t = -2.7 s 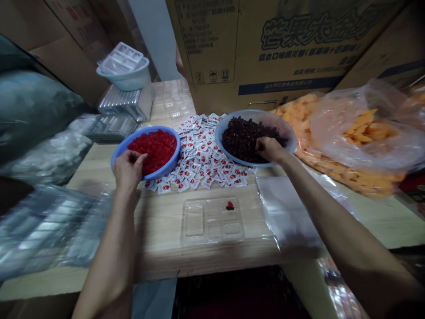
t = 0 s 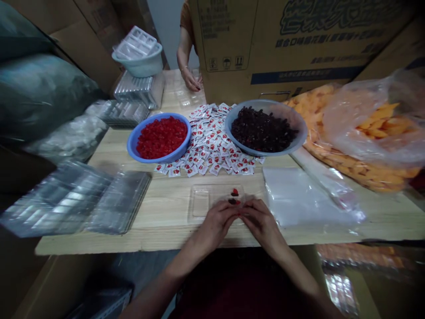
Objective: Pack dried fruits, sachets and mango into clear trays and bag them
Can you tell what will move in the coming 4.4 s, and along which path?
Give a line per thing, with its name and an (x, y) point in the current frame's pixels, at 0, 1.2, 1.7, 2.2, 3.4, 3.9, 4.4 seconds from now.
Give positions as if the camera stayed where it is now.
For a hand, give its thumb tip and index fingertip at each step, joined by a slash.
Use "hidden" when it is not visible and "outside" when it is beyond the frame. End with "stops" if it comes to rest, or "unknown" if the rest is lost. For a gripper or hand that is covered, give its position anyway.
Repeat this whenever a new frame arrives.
white and red sachet: hidden (188, 175) (216, 191) (214, 206) (218, 210) stops
white and red sachet: hidden (203, 168) (231, 179) (219, 193) stops
left hand: (239, 215)/(246, 212) (189, 170)/(192, 177) (215, 193)/(214, 198) (215, 202)/(215, 201) unknown
right hand: (243, 215)/(237, 213) (202, 169)/(201, 169) (229, 176)/(233, 174) (231, 205)/(228, 199) unknown

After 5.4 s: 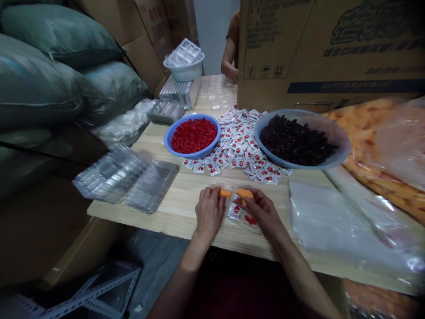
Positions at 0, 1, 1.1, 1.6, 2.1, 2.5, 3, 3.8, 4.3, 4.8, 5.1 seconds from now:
clear compartment tray: (236, 208) (236, 208) (236, 208) (236, 208) (236, 208) (236, 208) (236, 208) (236, 208) (238, 197) (241, 221) (249, 239)
clear plastic tray lid: hidden hidden hidden hidden hidden (159, 180) (164, 178) (240, 204) (238, 196) (242, 220) (250, 238)
white and red sachet: (234, 212) (234, 212) (234, 212) (234, 212) (234, 212) (234, 212) (234, 212) (234, 212) (239, 205) (241, 228) (253, 253)
white and red sachet: (238, 199) (238, 199) (238, 199) (238, 199) (238, 199) (238, 199) (238, 199) (238, 199) (239, 189) (244, 209) (249, 225)
orange mango piece: (225, 192) (215, 193) (219, 203) (222, 210) (221, 210) (220, 210) (220, 210) (220, 210) (222, 201) (222, 219) (231, 248)
orange mango piece: (244, 193) (220, 191) (219, 192) (219, 197) (221, 198) (222, 199) (222, 199) (222, 199) (223, 190) (226, 207) (230, 231)
pinch of dark dried fruit: (255, 207) (255, 207) (255, 207) (255, 207) (255, 207) (255, 207) (255, 207) (255, 207) (253, 197) (261, 223) (273, 237)
pinch of red dried fruit: (250, 220) (250, 220) (250, 220) (250, 220) (250, 220) (250, 220) (250, 220) (250, 220) (255, 207) (261, 238) (274, 253)
left hand: (224, 197)/(223, 189) (216, 195)/(209, 186) (216, 201)/(213, 192) (218, 205)/(217, 203) (254, 214)/(252, 187) (165, 179)/(162, 181) (160, 187)/(163, 191) (214, 198)/(212, 189) (214, 188)/(215, 183) (220, 207)/(215, 203) (233, 233)/(234, 220)
right hand: (247, 198)/(245, 190) (225, 192)/(222, 179) (225, 195)/(221, 188) (223, 203)/(216, 203) (263, 196)/(241, 193) (284, 210)/(280, 205) (272, 218)/(267, 209) (265, 198)/(266, 186) (261, 187)/(260, 178) (268, 212)/(269, 196) (277, 222)/(276, 208)

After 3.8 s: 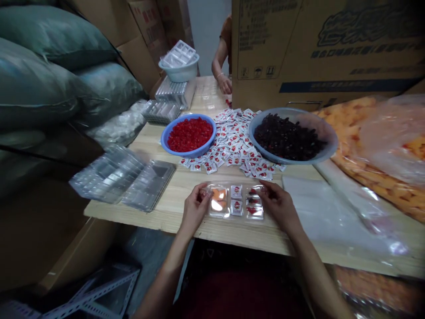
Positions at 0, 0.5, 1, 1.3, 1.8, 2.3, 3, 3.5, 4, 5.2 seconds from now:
clear compartment tray: (236, 201) (234, 192) (237, 213) (248, 231) (234, 207) (238, 207) (249, 210) (277, 217) (285, 226) (323, 221)
clear plastic tray lid: (236, 199) (234, 192) (237, 214) (246, 231) (227, 207) (231, 209) (241, 211) (265, 218) (274, 226) (311, 220)
clear plastic packing bag: (319, 211) (319, 211) (319, 211) (319, 211) (319, 211) (318, 207) (317, 206) (323, 207) (325, 211) (332, 214)
white and red sachet: (236, 207) (234, 200) (237, 220) (251, 244) (243, 213) (247, 214) (257, 217) (287, 231) (298, 238) hidden
white and red sachet: (236, 191) (234, 185) (239, 202) (246, 219) (230, 194) (234, 195) (243, 197) (272, 209) (284, 213) hidden
orange mango piece: (218, 203) (218, 198) (218, 214) (227, 240) (217, 221) (220, 222) (230, 225) (255, 236) (264, 240) hidden
orange mango piece: (218, 193) (219, 187) (222, 202) (226, 225) (213, 208) (217, 209) (226, 212) (248, 220) (258, 222) hidden
pinch of dark dried fruit: (253, 201) (249, 193) (256, 217) (267, 229) (244, 194) (247, 196) (257, 198) (284, 213) hidden hidden
pinch of red dried fruit: (253, 211) (250, 201) (255, 227) (271, 243) (259, 203) (261, 203) (272, 207) (304, 222) hidden hidden
left hand: (211, 194)/(208, 186) (210, 185)/(212, 180) (217, 203)/(212, 200) (229, 226)/(230, 215) (221, 210)/(217, 200) (222, 210)/(219, 206) (232, 211)/(229, 205) (257, 223)/(247, 210) (267, 223)/(259, 214) (296, 221)/(290, 216)
right hand: (259, 193)/(260, 182) (255, 183)/(255, 174) (262, 206)/(263, 191) (270, 214)/(270, 202) (301, 216)/(302, 217) (300, 226)/(296, 230) (301, 218)/(309, 229) (311, 221)/(314, 226) (305, 226)/(306, 229) (307, 246)/(302, 251)

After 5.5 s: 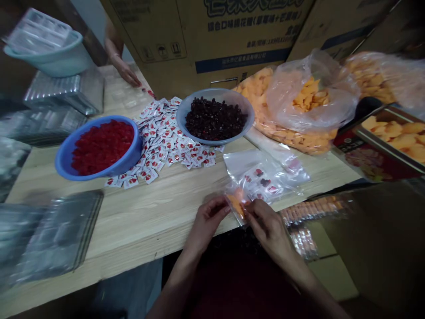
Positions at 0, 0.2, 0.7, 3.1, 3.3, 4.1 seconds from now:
clear compartment tray: (252, 189) (255, 190) (269, 206) hidden hidden hidden
clear plastic tray lid: (252, 188) (255, 190) (269, 205) hidden hidden hidden
clear plastic packing bag: (252, 184) (252, 187) (266, 206) hidden hidden hidden
clear compartment tray: hidden hidden hidden outside hidden (175, 201)
left hand: (230, 208)/(231, 206) (229, 205)/(217, 196) (242, 219)/(242, 225) outside outside (113, 158)/(111, 159)
right hand: (250, 213)/(247, 219) (240, 225)/(237, 231) (254, 239)/(249, 209) unknown

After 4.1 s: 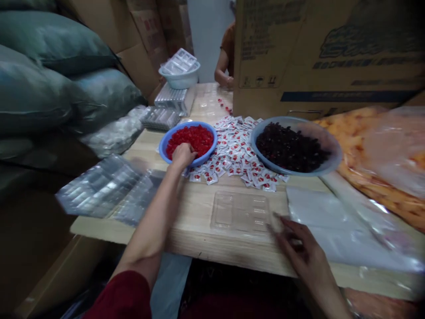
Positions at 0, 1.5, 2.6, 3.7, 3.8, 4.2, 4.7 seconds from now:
pinch of red dried fruit: (193, 152) hidden (258, 208) stops
pinch of dark dried fruit: hidden hidden (289, 150) (259, 221) stops
left hand: (195, 153)/(194, 153) (217, 172)/(220, 170) (236, 182)/(236, 173) (193, 154)/(192, 152) (193, 152)/(193, 150) (193, 152)/(194, 149) (188, 144)/(188, 145)
right hand: (281, 234)/(283, 218) (261, 205)/(255, 204) (293, 154)/(287, 149) (282, 187)/(276, 185) (275, 185)/(270, 184) (274, 198)/(269, 196) (280, 214)/(275, 211)

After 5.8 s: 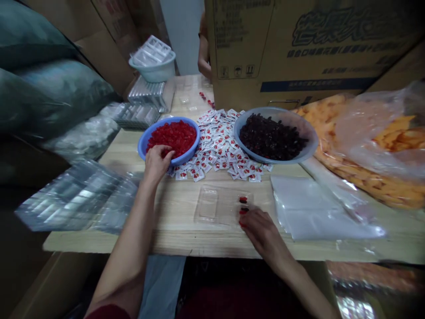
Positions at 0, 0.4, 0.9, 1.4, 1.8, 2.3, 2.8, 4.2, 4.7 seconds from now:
white and red sachet: hidden hidden (196, 170) (214, 182) (230, 199) (227, 201) stops
white and red sachet: hidden hidden hidden (250, 174) (235, 221) (225, 221) (227, 222) (221, 221) (221, 221)
left hand: (171, 151)/(170, 149) (203, 179)/(201, 175) (204, 174)/(203, 169) (214, 184)/(217, 185) (232, 202)/(233, 193) (226, 217)/(232, 216) (229, 224)/(233, 218) unknown
right hand: (246, 226)/(241, 226) (247, 231)/(238, 226) (255, 190)/(247, 181) (255, 176)/(249, 174) (240, 217)/(238, 216) (247, 229)/(240, 223) (249, 235)/(238, 233) unknown

